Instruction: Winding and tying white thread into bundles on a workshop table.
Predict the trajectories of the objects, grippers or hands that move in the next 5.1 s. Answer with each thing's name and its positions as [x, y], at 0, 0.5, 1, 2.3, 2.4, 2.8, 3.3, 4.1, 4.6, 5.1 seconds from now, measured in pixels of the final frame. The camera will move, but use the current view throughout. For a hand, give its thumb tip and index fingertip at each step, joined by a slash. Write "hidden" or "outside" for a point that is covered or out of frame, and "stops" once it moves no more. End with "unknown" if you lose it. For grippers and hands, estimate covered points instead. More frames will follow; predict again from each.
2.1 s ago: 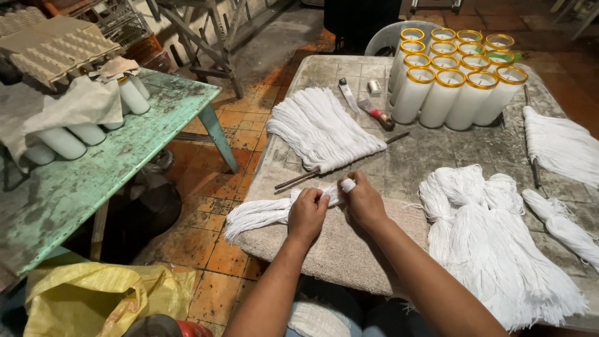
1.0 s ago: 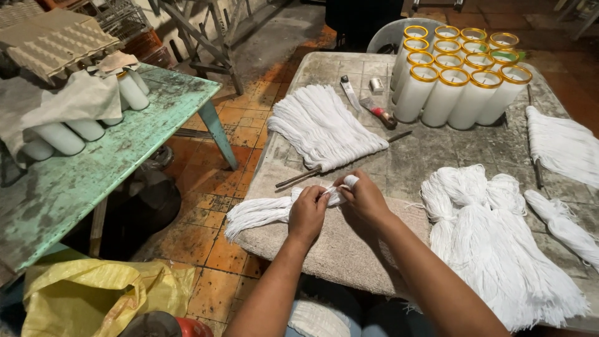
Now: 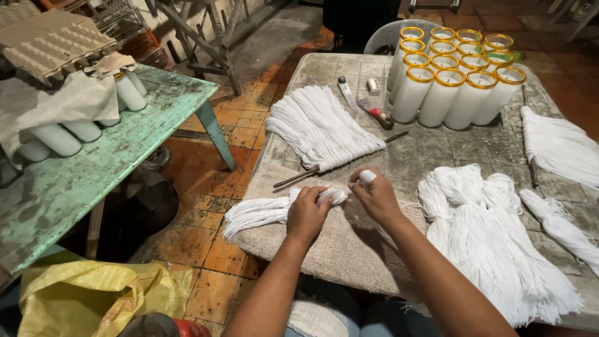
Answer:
knotted white thread bundle: [275, 210] [276, 210] [287, 207] stops
looped hank of white thread: [367, 177] [480, 196] [407, 217] [441, 265] [443, 266] [437, 263] [456, 260] [409, 249] [380, 254] [405, 239]
left hand: [331, 201]/[326, 191] [330, 201]/[326, 192] [385, 223]/[391, 211] [342, 226]/[340, 225] [344, 228]/[340, 227] [326, 224]/[323, 228] [317, 234]/[317, 233] [386, 236]/[392, 223] [383, 246]/[383, 242] [369, 229]/[368, 223]
right hand: [350, 188]/[350, 184] [514, 140]/[520, 141] [384, 223]/[386, 225] [493, 220]/[497, 227] [493, 220]/[497, 228] [483, 219]/[489, 223] [506, 223]/[520, 212] [379, 244]/[386, 216] [376, 238]/[366, 241] [378, 233]/[376, 233]

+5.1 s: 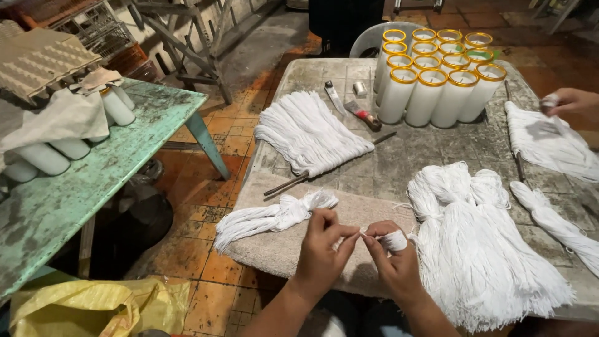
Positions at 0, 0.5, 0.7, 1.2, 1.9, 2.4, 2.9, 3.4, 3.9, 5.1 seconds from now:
looped hank of white thread: [394, 242] [399, 245] [396, 243] [419, 255] [351, 182] [439, 187] [397, 208] [452, 244] [457, 256] [463, 255]
left hand: [357, 234]/[356, 228] [362, 236]/[358, 238] [363, 236]/[361, 237] [364, 244]/[361, 247] [323, 192]/[318, 190] [326, 197]/[318, 194] [387, 220]/[390, 204] [318, 232]/[315, 242] [333, 238]/[331, 236] [315, 248]/[314, 246]
right hand: [367, 237]/[365, 237] [366, 239]/[367, 235] [383, 233]/[381, 241] [407, 243]/[408, 203] [337, 190]/[335, 181] [461, 130]/[461, 130] [379, 218]/[382, 215] [481, 202]/[484, 207] [481, 209]/[485, 215] [490, 203]/[486, 215]

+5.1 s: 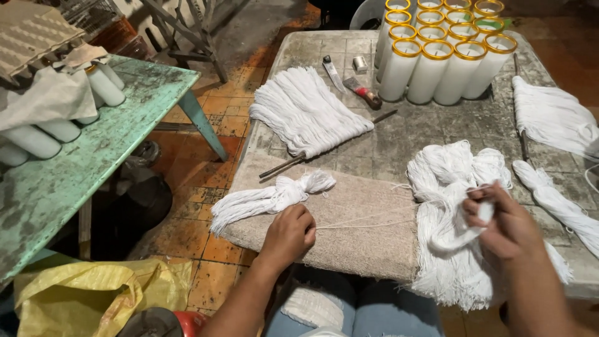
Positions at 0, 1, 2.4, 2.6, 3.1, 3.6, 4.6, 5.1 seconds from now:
looped hank of white thread: [461, 234] [414, 232] [401, 237] [399, 236] [426, 241] [406, 187] [367, 186] [442, 187]
left hand: [312, 228]/[311, 227] [376, 235]/[377, 231] [365, 228]/[363, 230] [366, 230]/[366, 227] [365, 233]/[364, 235] [318, 172]/[314, 174] [312, 168]/[313, 175] [328, 176]/[333, 165]
right hand: [491, 181]/[486, 194] [381, 232]/[382, 234] [372, 230]/[371, 229] [395, 223]/[390, 228] [452, 230]/[451, 190] [365, 174]/[365, 165] [358, 162]/[360, 163] [431, 191]/[425, 187]

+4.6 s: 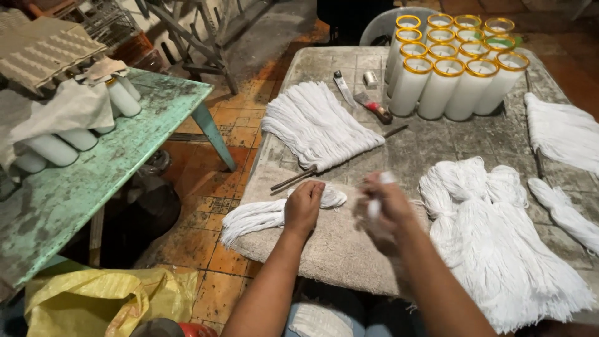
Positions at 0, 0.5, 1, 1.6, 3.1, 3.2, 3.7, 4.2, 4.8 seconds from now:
looped hank of white thread: [377, 201] [455, 204] [453, 252] [454, 255] [416, 220] [419, 221] [377, 253] [410, 221] [416, 220]
left hand: [323, 181]/[323, 188] [339, 190]/[344, 179] [322, 222]/[322, 233] [320, 232]/[317, 232] [380, 217]/[380, 209] [379, 217]/[379, 213] [385, 232]/[385, 229] [371, 214]/[369, 211] [375, 220]/[373, 220]
right hand: [369, 177]/[371, 177] [443, 208]/[437, 204] [483, 213]/[479, 217] [486, 216]/[485, 222] [377, 218]/[384, 189] [379, 220]/[388, 192] [372, 222]/[360, 220] [381, 217]/[377, 218] [387, 216]/[387, 218]

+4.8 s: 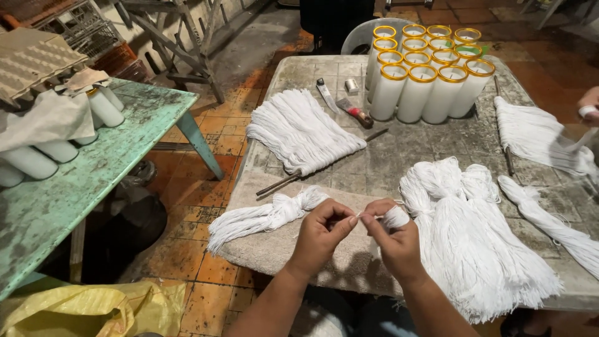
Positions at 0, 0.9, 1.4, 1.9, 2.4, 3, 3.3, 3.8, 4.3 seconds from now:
looped hank of white thread: [395, 218] [453, 211] [399, 240] [388, 239] [447, 192] [395, 243] [426, 239] stops
left hand: [356, 219]/[354, 220] [321, 204]/[323, 205] [307, 189]/[305, 194] [306, 189]/[305, 195] [303, 189]/[305, 198] [363, 219]/[367, 226] [311, 225]/[311, 234] [322, 230]/[319, 230] [300, 230]/[298, 235]
right hand: [368, 215]/[368, 218] [580, 178]/[566, 184] [321, 201]/[319, 195] [314, 202]/[317, 198] [505, 126]/[497, 142] [380, 206]/[379, 210] [443, 204]/[442, 207] [451, 204]/[450, 209] [453, 205]/[450, 198]

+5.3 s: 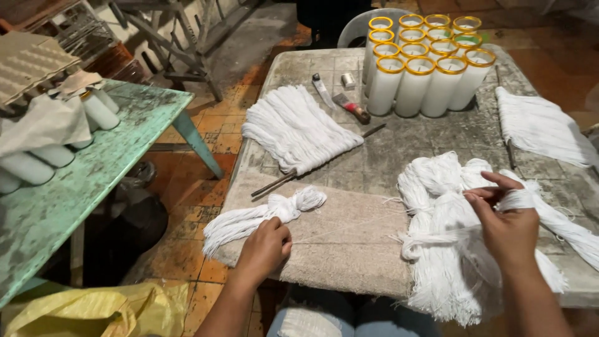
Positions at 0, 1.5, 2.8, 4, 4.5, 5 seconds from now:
looped hank of white thread: [440, 239] [389, 202] [381, 197] [381, 191] [452, 206] [392, 224]
left hand: [290, 244]/[287, 242] [365, 184]/[363, 182] [361, 186]/[361, 185] [366, 190]/[366, 194] [309, 204]/[308, 206] [312, 195]/[311, 190]
right hand: [466, 197]/[479, 176] [372, 182]/[375, 166] [363, 183]/[362, 182] [365, 181]/[382, 144] [591, 192]/[558, 207] [321, 190]/[321, 187]

